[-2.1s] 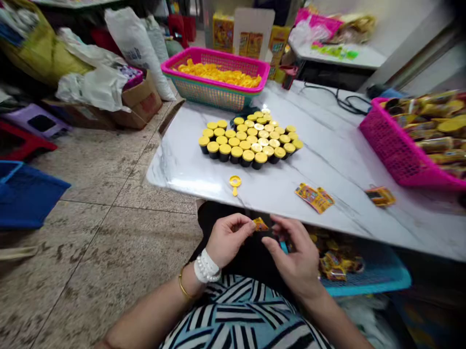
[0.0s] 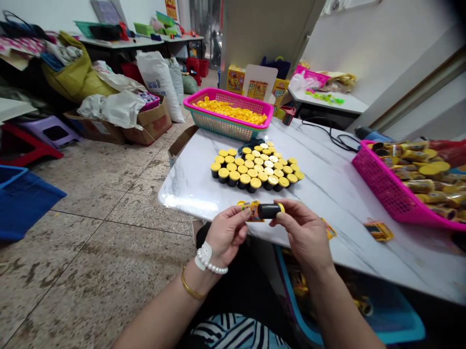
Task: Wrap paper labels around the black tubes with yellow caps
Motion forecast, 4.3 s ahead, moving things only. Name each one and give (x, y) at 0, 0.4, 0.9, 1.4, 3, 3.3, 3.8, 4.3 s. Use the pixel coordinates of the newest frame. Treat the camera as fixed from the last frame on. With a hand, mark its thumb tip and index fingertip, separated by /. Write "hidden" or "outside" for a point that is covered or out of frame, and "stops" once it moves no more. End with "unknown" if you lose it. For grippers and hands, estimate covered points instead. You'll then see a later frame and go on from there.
yellow printed label sleeve: (253, 211) (252, 215) (251, 217) (256, 221) (260, 246) (284, 247) (248, 263) (254, 263)
black tube with yellow cap: (270, 210) (269, 217) (269, 219) (271, 224) (270, 245) (294, 249) (256, 266) (260, 265)
left hand: (255, 210)/(248, 212) (252, 209)/(250, 214) (251, 212)/(250, 216) (254, 212)/(251, 218) (259, 120)/(258, 105) (292, 256)/(283, 219) (270, 279)/(263, 267) (265, 273)/(265, 259)
right hand: (278, 214)/(277, 203) (272, 225)/(277, 211) (269, 228)/(276, 216) (272, 225)/(276, 218) (275, 248)/(274, 238) (290, 258)/(301, 244) (268, 279)/(262, 267) (265, 275)/(266, 263)

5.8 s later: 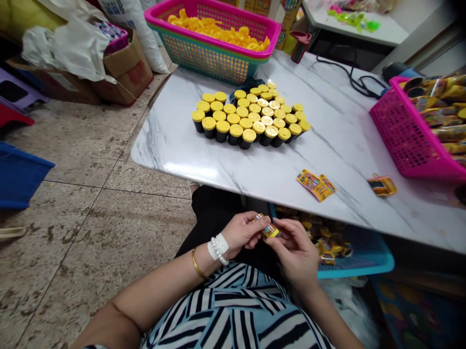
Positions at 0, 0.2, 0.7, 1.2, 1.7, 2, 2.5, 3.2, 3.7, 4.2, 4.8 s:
yellow printed label sleeve: (267, 229) (263, 221) (261, 228) (260, 226) (291, 227) hidden hidden hidden hidden hidden hidden
black tube with yellow cap: (270, 232) (269, 225) (263, 230) (262, 232) (291, 230) hidden hidden hidden hidden hidden hidden
yellow printed label sleeve: hidden hidden hidden hidden hidden hidden (306, 180) (262, 217) (255, 213) (230, 203) (213, 185)
black tube with yellow cap: (248, 139) (248, 139) (248, 139) (248, 139) (248, 139) (248, 139) (248, 139) (248, 139) (248, 139) (248, 139) (246, 149)
left hand: (271, 218)/(265, 228) (274, 225)/(267, 223) (264, 217)/(260, 222) (263, 224)/(261, 231) (274, 226)/(275, 234) (281, 228)/(279, 236) (280, 206)/(277, 209) (248, 216)/(249, 225) (242, 218)/(239, 211) (228, 204)/(229, 209) (210, 178)/(210, 185)
right hand: (270, 238)/(274, 223) (270, 233)/(273, 225) (266, 233)/(266, 224) (268, 235)/(268, 232) (297, 239)/(294, 233) (334, 206)/(334, 194) (303, 193)/(300, 193) (266, 211)/(260, 226) (256, 214)/(252, 224) (236, 208)/(234, 220) (238, 150)/(249, 141)

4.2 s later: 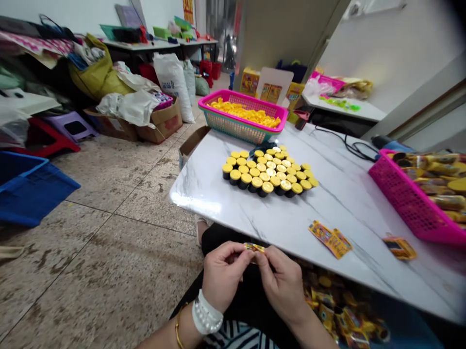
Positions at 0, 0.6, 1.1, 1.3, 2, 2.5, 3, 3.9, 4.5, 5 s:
yellow printed label sleeve: (254, 248) (242, 228) (256, 226) (258, 227) (259, 233) (259, 245) (260, 259) (265, 273) (271, 282) (273, 287)
black tube with yellow cap: (266, 189) (270, 200) (276, 228) (278, 229) (277, 238) (274, 250) (272, 264) (273, 278) (273, 291) (276, 296)
left hand: (253, 249)/(252, 254) (243, 223)/(238, 228) (255, 223)/(251, 225) (256, 224)/(253, 226) (256, 225)/(253, 232) (267, 251)/(264, 237) (275, 262)/(273, 253) (272, 276)/(269, 269) (276, 276)/(272, 286) (278, 280)/(275, 289)
right hand: (260, 254)/(257, 266) (264, 200)/(273, 193) (277, 232)/(279, 221) (279, 231)/(280, 223) (273, 245)/(280, 232) (273, 262)/(278, 244) (276, 272)/(274, 254) (276, 290)/(276, 270) (278, 298)/(277, 289) (281, 302)/(278, 294)

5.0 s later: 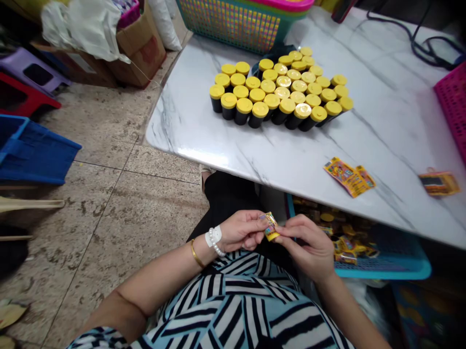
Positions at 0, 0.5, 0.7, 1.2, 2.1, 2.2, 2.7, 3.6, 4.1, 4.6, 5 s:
yellow printed label sleeve: hidden hidden hidden hidden (336, 160) (335, 161) (273, 202) (246, 217) (243, 216) (234, 216) (234, 214)
left hand: (274, 219)/(271, 225) (275, 218)/(269, 224) (280, 220)/(273, 227) (280, 215)/(275, 230) (324, 218)/(306, 222) (319, 212)/(303, 217) (281, 199)/(270, 210) (246, 207)/(244, 212) (229, 228)/(228, 227) (220, 216)/(222, 221) (222, 214)/(220, 215)
right hand: (276, 236)/(274, 230) (281, 232)/(284, 234) (278, 233)/(278, 229) (276, 238)/(276, 220) (347, 173)/(344, 166) (338, 166)/(333, 166) (278, 208)/(277, 195) (253, 205)/(251, 199) (244, 212)/(246, 226) (240, 213)/(244, 230) (240, 215)/(248, 233)

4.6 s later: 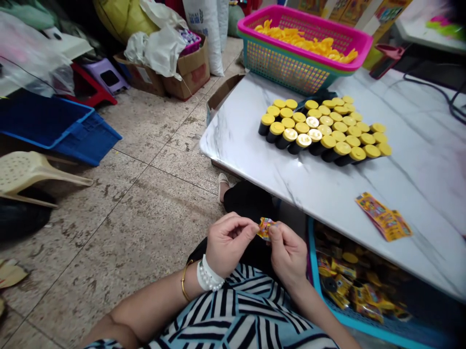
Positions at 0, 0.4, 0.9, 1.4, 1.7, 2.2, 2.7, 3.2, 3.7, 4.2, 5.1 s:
yellow printed label sleeve: (266, 229) (266, 227) (287, 208) (307, 172) (281, 146) (285, 155) (281, 151) (273, 149) (267, 147) (275, 135) (275, 142)
black tube with yellow cap: (301, 143) (301, 143) (301, 143) (301, 143) (301, 143) (301, 143) (301, 143) (301, 143) (296, 144) (293, 136) (291, 147)
left hand: (256, 225)/(256, 230) (258, 224)/(254, 225) (287, 207)/(277, 200) (300, 167)/(316, 139) (283, 140)/(289, 112) (278, 146)/(264, 158) (270, 147)/(266, 159) (283, 147)/(270, 158) (274, 140)/(262, 149) (278, 132)/(271, 137) (273, 133)/(266, 134)
right hand: (270, 228)/(271, 246) (270, 229)/(276, 249) (292, 210)/(288, 228) (311, 161)/(307, 150) (273, 154)/(278, 159) (282, 144)/(278, 155) (289, 137)/(283, 157) (283, 150)/(279, 161) (294, 143)/(297, 144) (299, 138)/(305, 124) (288, 155)/(298, 134)

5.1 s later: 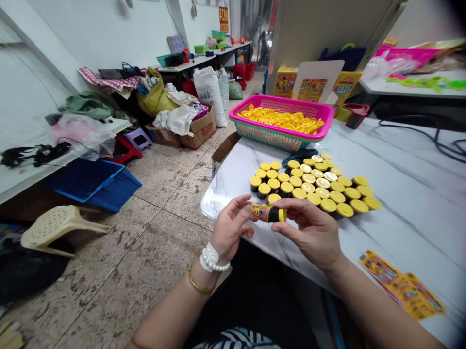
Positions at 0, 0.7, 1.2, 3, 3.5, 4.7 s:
yellow printed label sleeve: (261, 212) (250, 221) (259, 232) hidden hidden hidden
black tube with yellow cap: (276, 215) (258, 223) (265, 237) hidden hidden hidden
black tube with yellow cap: (275, 200) (275, 200) (275, 200) (297, 226) (332, 241) (336, 247)
yellow printed label sleeve: hidden hidden hidden hidden (374, 258) (308, 282)
left hand: (256, 207)/(255, 201) (260, 219)/(261, 214) (257, 214)/(262, 225) (304, 230)/(294, 222) (329, 250)/(326, 228) (302, 279)/(294, 281)
right hand: (273, 225)/(278, 207) (264, 229)/(263, 220) (268, 237)/(261, 221) outside (393, 277)/(388, 269) (313, 295)/(315, 318)

